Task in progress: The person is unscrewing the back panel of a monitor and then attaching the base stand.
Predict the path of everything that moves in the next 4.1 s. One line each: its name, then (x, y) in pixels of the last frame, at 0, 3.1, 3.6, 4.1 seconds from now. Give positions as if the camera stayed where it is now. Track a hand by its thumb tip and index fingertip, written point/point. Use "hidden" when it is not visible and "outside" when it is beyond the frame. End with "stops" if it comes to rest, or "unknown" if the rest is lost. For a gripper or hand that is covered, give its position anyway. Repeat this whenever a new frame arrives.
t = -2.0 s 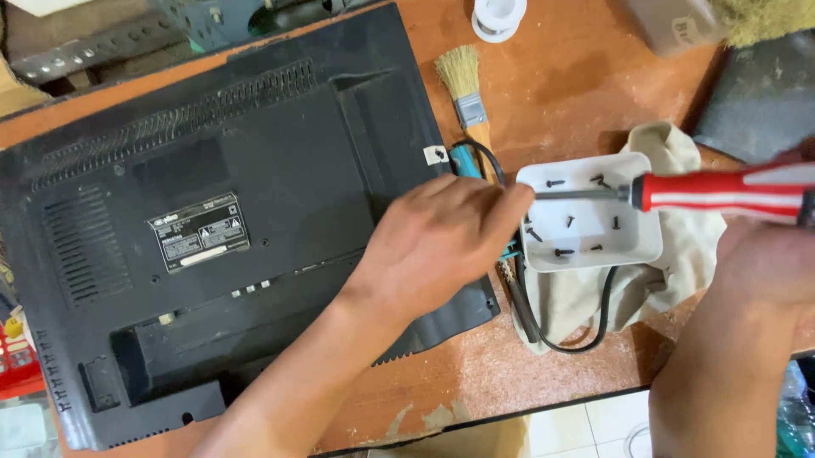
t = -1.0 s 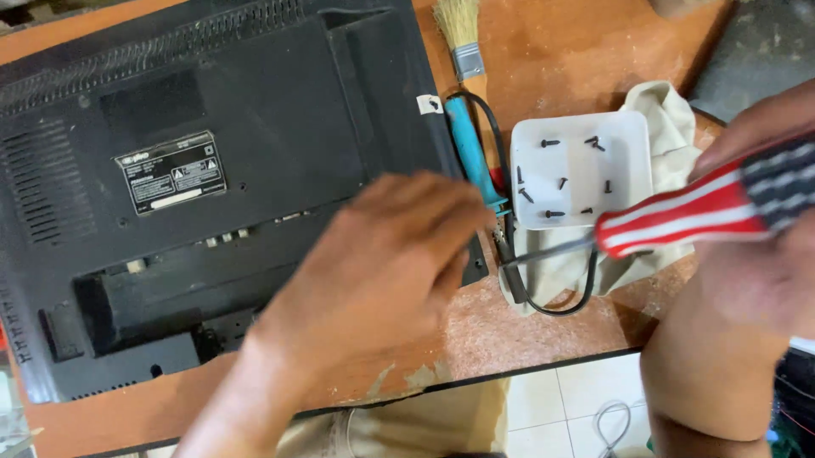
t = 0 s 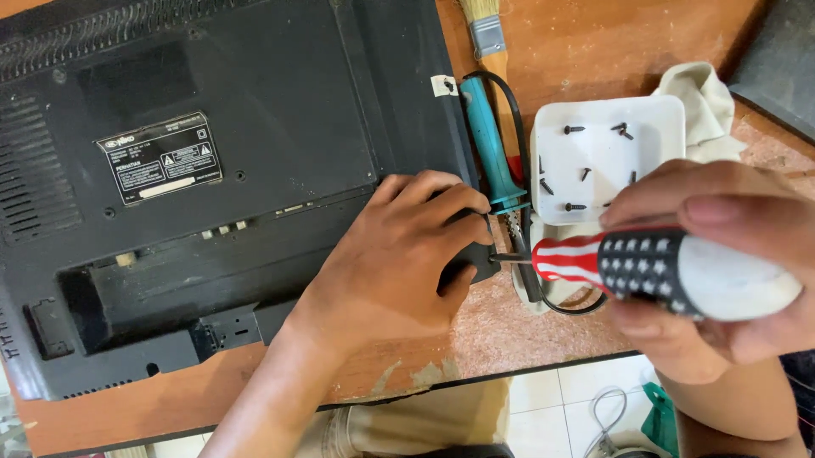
red and white flag-pattern screwdriver: (637, 265) (601, 257) (577, 272) (562, 254)
left hand: (467, 267)/(474, 246) (561, 286)/(574, 228) (540, 303)/(561, 247) (539, 290)/(552, 243)

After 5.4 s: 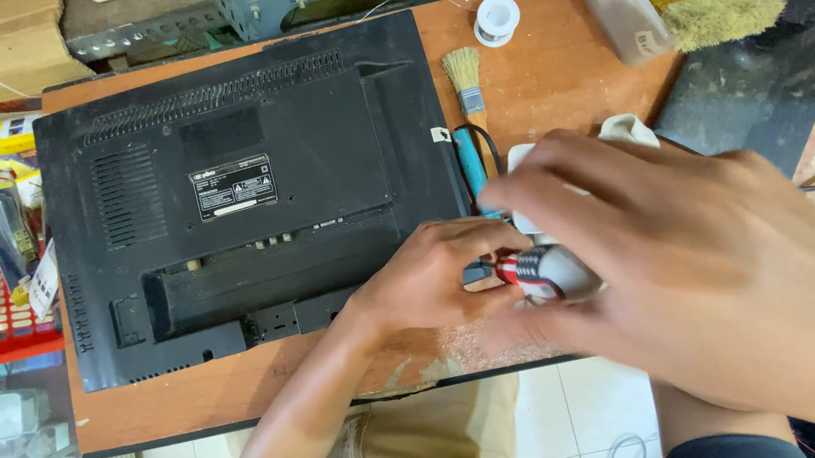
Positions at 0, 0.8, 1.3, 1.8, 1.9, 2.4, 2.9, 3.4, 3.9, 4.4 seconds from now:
red and white flag-pattern screwdriver: (541, 270) (520, 254) (526, 241) (522, 228) (519, 228) (521, 255) (518, 241) (507, 253) (502, 265) (503, 277)
left hand: (519, 287)/(534, 247) (514, 275)/(513, 247) (516, 271)/(523, 243) (509, 262)/(495, 256) (516, 266)/(502, 238) (518, 276)/(520, 240) (518, 261)/(518, 227) (496, 267)/(519, 225) (451, 243)/(483, 245) (448, 246)/(482, 249)
right hand: (492, 339)/(504, 221) (531, 284)/(534, 247) (525, 266)/(548, 226) (503, 238)/(562, 208) (507, 267)/(530, 203) (543, 271)/(527, 232) (536, 244)/(510, 215) (508, 277)/(472, 241) (480, 282)/(485, 240) (495, 302)/(483, 252)

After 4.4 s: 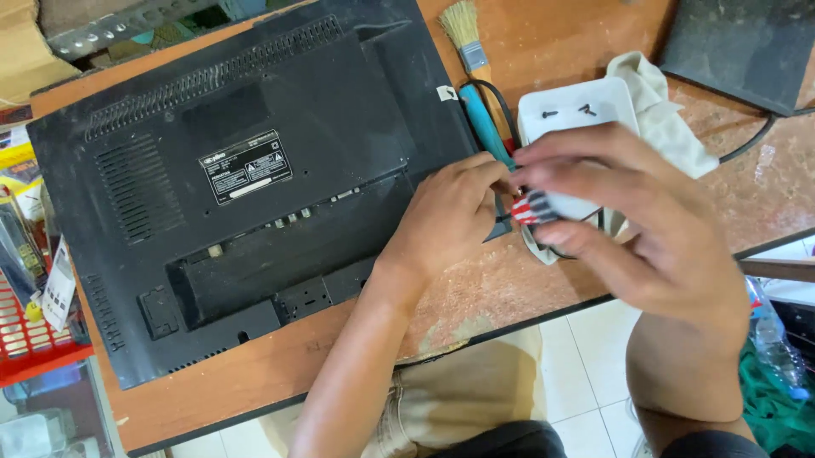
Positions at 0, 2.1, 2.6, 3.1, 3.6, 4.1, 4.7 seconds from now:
red and white flag-pattern screwdriver: (548, 206) hidden (566, 103) (586, 135) (530, 129) (542, 112) (529, 88)
small black screw: hidden (440, 143) (418, 172) (422, 190) (395, 170) (388, 161) (380, 151)
left hand: (469, 201)/(504, 201) (478, 173)/(460, 121) (393, 172)/(390, 130) (390, 178)/(384, 145) (381, 167)/(390, 153) (362, 169)/(384, 163) (367, 156)/(366, 137)

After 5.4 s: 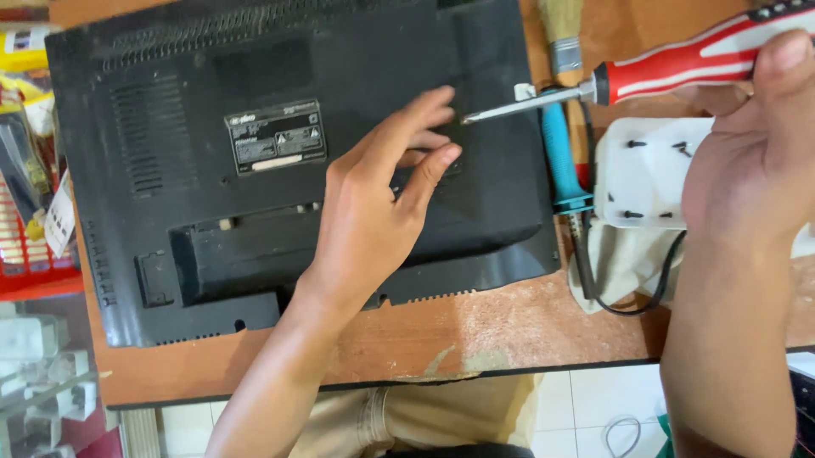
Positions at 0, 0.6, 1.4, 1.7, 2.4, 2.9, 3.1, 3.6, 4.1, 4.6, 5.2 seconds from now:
red and white flag-pattern screwdriver: (669, 70) (759, 41) outside outside outside outside outside outside outside outside outside
left hand: (451, 151)/(446, 94) (506, 88)/(537, 78) (520, 85)/(532, 82) (521, 80)/(525, 74) (533, 76)/(546, 76) (509, 85)/(545, 56) (544, 96)/(565, 17) (510, 91)/(535, 61) (526, 86)/(519, 80) (526, 86)/(521, 76) (510, 89)/(526, 57)
right hand: (780, 45)/(785, 6) (772, 54)/outside (734, 48)/outside outside outside outside outside outside outside outside outside

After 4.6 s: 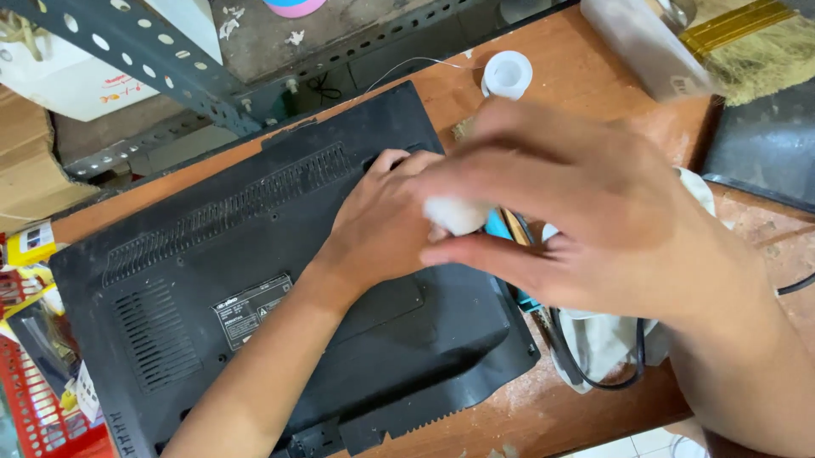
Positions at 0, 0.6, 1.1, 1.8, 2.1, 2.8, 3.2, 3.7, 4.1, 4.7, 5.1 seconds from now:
red and white flag-pattern screwdriver: (456, 214) (445, 186) (440, 196) (478, 205) (464, 193) (492, 159) (459, 159) (486, 163) (462, 180) (483, 183) (459, 193)
left hand: (457, 218)/(452, 209) (447, 215)/(452, 190) (454, 211)/(461, 181) (485, 222)/(455, 216) (474, 217)/(457, 204) (471, 214)/(470, 192) (470, 214)/(457, 208) (465, 216)/(457, 205) (462, 215)/(458, 205) (469, 211)/(465, 183) (440, 211)/(426, 221)
right hand: (431, 239)/(437, 201) (454, 215)/(419, 193) (412, 233)/(436, 153) (433, 227)/(443, 145) (445, 200)/(461, 118) (440, 226)/(460, 144) (427, 207)/(468, 140) (489, 170)/(440, 183) (439, 207)/(436, 177) (416, 186)/(494, 166) (475, 227)/(487, 204)

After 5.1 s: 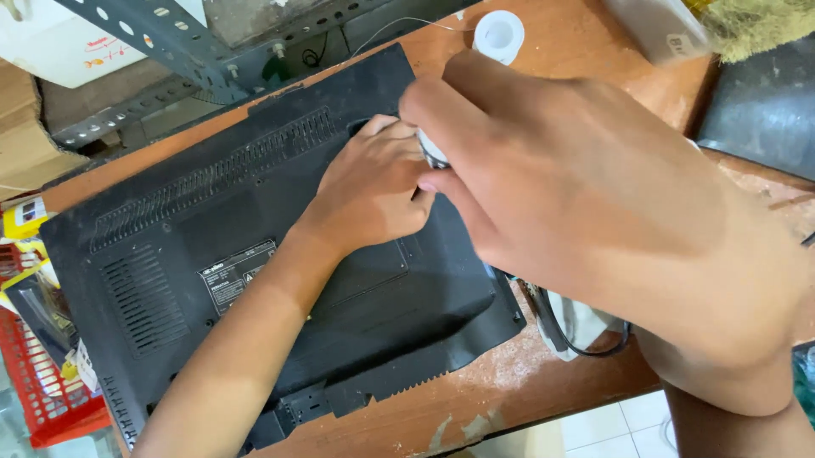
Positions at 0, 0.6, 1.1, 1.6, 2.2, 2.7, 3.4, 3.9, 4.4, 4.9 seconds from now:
red and white flag-pattern screwdriver: (433, 150) (451, 158) (637, 130) (746, 151) (737, 156) (716, 146) (686, 133) (678, 113) (656, 101) (630, 100)
small black screw: hidden hidden (613, 195) (613, 195) (613, 195) (562, 186) (488, 174) (464, 136) (445, 106) (426, 94)
left hand: (426, 181)/(412, 192) (430, 180)/(409, 190) (430, 183)/(454, 177) (485, 203)/(490, 193) (472, 195)/(475, 184) (505, 221)/(504, 180) (491, 184)/(502, 170) (453, 143)/(464, 122) (435, 118)/(440, 96) (417, 104)/(422, 81)
right hand: (451, 186)/(461, 161) (466, 178)/(456, 151) (626, 172)/(612, 141) (715, 163)/(723, 168) (725, 140)/(754, 109) unknown

